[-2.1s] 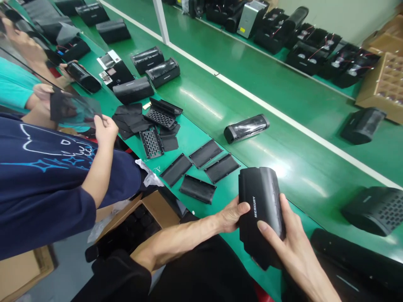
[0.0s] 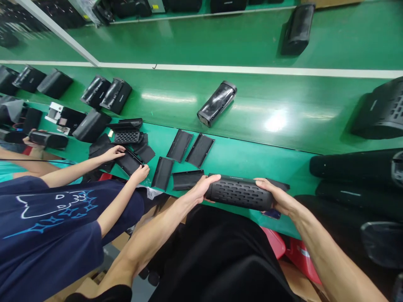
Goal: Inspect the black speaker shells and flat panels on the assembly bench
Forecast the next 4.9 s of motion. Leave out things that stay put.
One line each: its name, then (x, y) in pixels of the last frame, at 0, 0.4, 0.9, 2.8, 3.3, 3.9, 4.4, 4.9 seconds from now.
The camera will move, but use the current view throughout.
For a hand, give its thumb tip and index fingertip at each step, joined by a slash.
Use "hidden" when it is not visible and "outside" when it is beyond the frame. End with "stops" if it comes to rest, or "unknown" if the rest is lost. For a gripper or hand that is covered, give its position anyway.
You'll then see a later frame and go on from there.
black speaker shell: (239, 193) (239, 181) (239, 194) (237, 199) (276, 129) (307, 104) stops
black curved grille panel: (239, 195) (239, 181) hidden (235, 207) (283, 128) (314, 101) stops
black curved grille panel: (188, 180) (188, 180) (188, 180) (188, 180) (188, 180) (192, 184) (225, 186) (241, 195)
right hand: (253, 181)/(253, 181) (261, 184)/(259, 173) (252, 216)/(247, 178) (259, 199)/(255, 192) (298, 141)/(282, 141) (254, 160)/(255, 161) (231, 188)/(232, 177) (260, 187)/(249, 177)

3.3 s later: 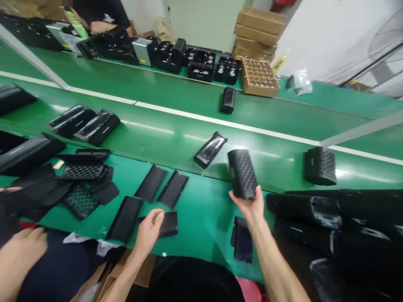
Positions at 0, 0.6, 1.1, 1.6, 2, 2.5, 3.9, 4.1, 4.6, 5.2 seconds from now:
black speaker shell: (242, 174) (260, 157) stops
black curved grille panel: (247, 174) (264, 156) stops
black curved grille panel: (164, 225) (163, 229) (202, 232) (218, 245) (215, 236) (216, 235) (217, 239) (216, 239) (215, 234) (216, 233)
left hand: (164, 211)/(166, 212) (161, 220)/(162, 219) (195, 231)/(188, 240) (196, 228)/(194, 232) (192, 232)/(190, 234) (192, 235)/(191, 235) (193, 243)/(192, 234) (192, 247)/(186, 224) (191, 229)/(190, 234) (195, 227)/(190, 235)
right hand: (258, 183)/(247, 181) (227, 199)/(228, 199) (208, 234)/(208, 218) (235, 233)/(225, 219) (234, 230)/(235, 233) (235, 227)/(235, 229) (238, 231)/(232, 221) (237, 231)/(232, 220) (231, 228)/(233, 228) (233, 226)/(235, 226)

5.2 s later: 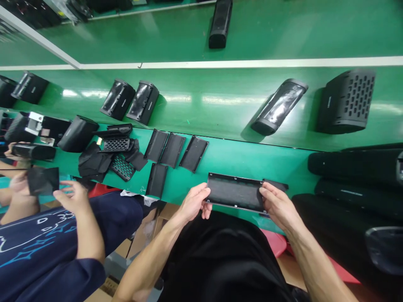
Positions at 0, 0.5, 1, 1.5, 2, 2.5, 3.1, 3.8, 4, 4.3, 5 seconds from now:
black speaker shell: (280, 107) (280, 107) (280, 107) (280, 107) (280, 107) (280, 107) (300, 104) (268, 99) (247, 124) (191, 196) (181, 213)
black curved grille panel: (236, 193) (239, 196) (239, 196) (235, 190) (234, 188) (232, 188) (201, 174) (198, 171) (200, 176) (205, 189) (204, 187)
left hand: (213, 188)/(210, 194) (211, 188)/(207, 197) (212, 189)/(208, 198) (213, 182)/(208, 192) (207, 178)/(209, 188) (221, 212)/(223, 186) (192, 192)/(205, 163) (182, 176)/(205, 153) (190, 183)/(208, 161) (203, 190)/(220, 168) (207, 192)/(222, 172)
right hand: (255, 188)/(258, 188) (266, 188)/(258, 180) (265, 187)/(259, 179) (257, 185)/(258, 190) (260, 181)/(259, 185) (266, 184)/(258, 178) (316, 104)/(315, 108) (268, 99)/(281, 92) (260, 125)/(263, 119) (232, 191)/(244, 152) (228, 196)/(239, 158)

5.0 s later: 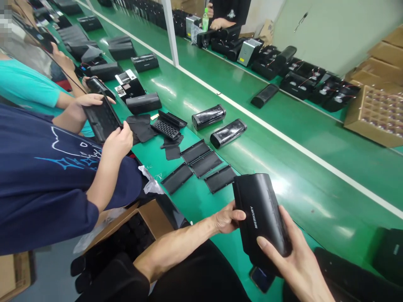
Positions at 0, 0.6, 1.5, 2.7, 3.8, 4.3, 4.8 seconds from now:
black speaker shell: (261, 218) (258, 214) (276, 242) (286, 264) (256, 249) (253, 244) (261, 236)
black curved grille panel: (238, 210) (240, 204) hidden hidden (259, 248) (256, 241) (262, 235)
left hand: (247, 216)/(258, 208) (250, 213)/(257, 206) (242, 206)/(246, 189) (218, 253)/(219, 213) unknown
right hand: (262, 231)/(280, 207) (256, 231)/(275, 206) (267, 267)/(281, 251) (260, 297)/(268, 264) (251, 250)/(247, 255) (253, 248)/(246, 251) (269, 245)/(260, 243)

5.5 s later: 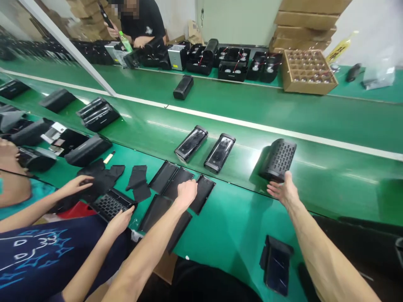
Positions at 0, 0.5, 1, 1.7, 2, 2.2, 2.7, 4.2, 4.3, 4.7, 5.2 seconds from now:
black speaker shell: (278, 160) (311, 185) stops
black speaker shell: (220, 153) (220, 153) (220, 153) (220, 153) (220, 153) (220, 153) (220, 153) (275, 228) (265, 234) (228, 241) (213, 242)
black curved grille panel: (283, 158) (318, 186) stops
black curved grille panel: (201, 194) (222, 215) (242, 254) (240, 268) (242, 274) (242, 272) (239, 254) (207, 237) (209, 236) (214, 236) (209, 232)
left hand: (197, 184)/(196, 187) (209, 207)/(205, 216) (199, 230)/(206, 239) (209, 250)/(208, 239) (209, 258)/(209, 243) (209, 257)/(208, 245) (211, 247)/(211, 243) (184, 217)/(219, 218) (186, 219)/(221, 221) (201, 224)/(231, 213) (203, 231)/(221, 203)
right hand: (285, 171)/(277, 176) (239, 234)/(237, 233) (272, 261)/(275, 277) (269, 265)/(269, 277) (273, 269)/(263, 259) (272, 266)/(264, 262) (263, 248)/(261, 258) (285, 238)/(263, 206) (289, 238)/(269, 208) (238, 240)/(250, 199) (229, 236)/(239, 197)

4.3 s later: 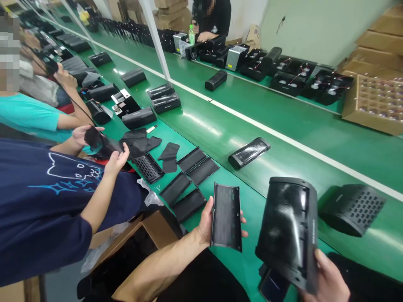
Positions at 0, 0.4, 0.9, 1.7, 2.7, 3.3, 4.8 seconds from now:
black speaker shell: (288, 231) (253, 220) (239, 215) (245, 217) (272, 244) (280, 253) (277, 289)
black curved grille panel: (227, 216) (231, 218) (228, 213) (235, 213) hidden hidden hidden
left hand: (210, 195)/(241, 209) (225, 203)/(252, 206) (230, 207)/(245, 194) (238, 205)/(253, 201) (236, 227)/(239, 193) (235, 241)/(238, 203) (220, 278)/(226, 239)
right hand: (308, 247)/(290, 218) (257, 228)/(276, 200) (250, 221)/(267, 194) (252, 221)/(270, 200) (280, 266)/(292, 246) (281, 281)/(296, 249) outside/(287, 290)

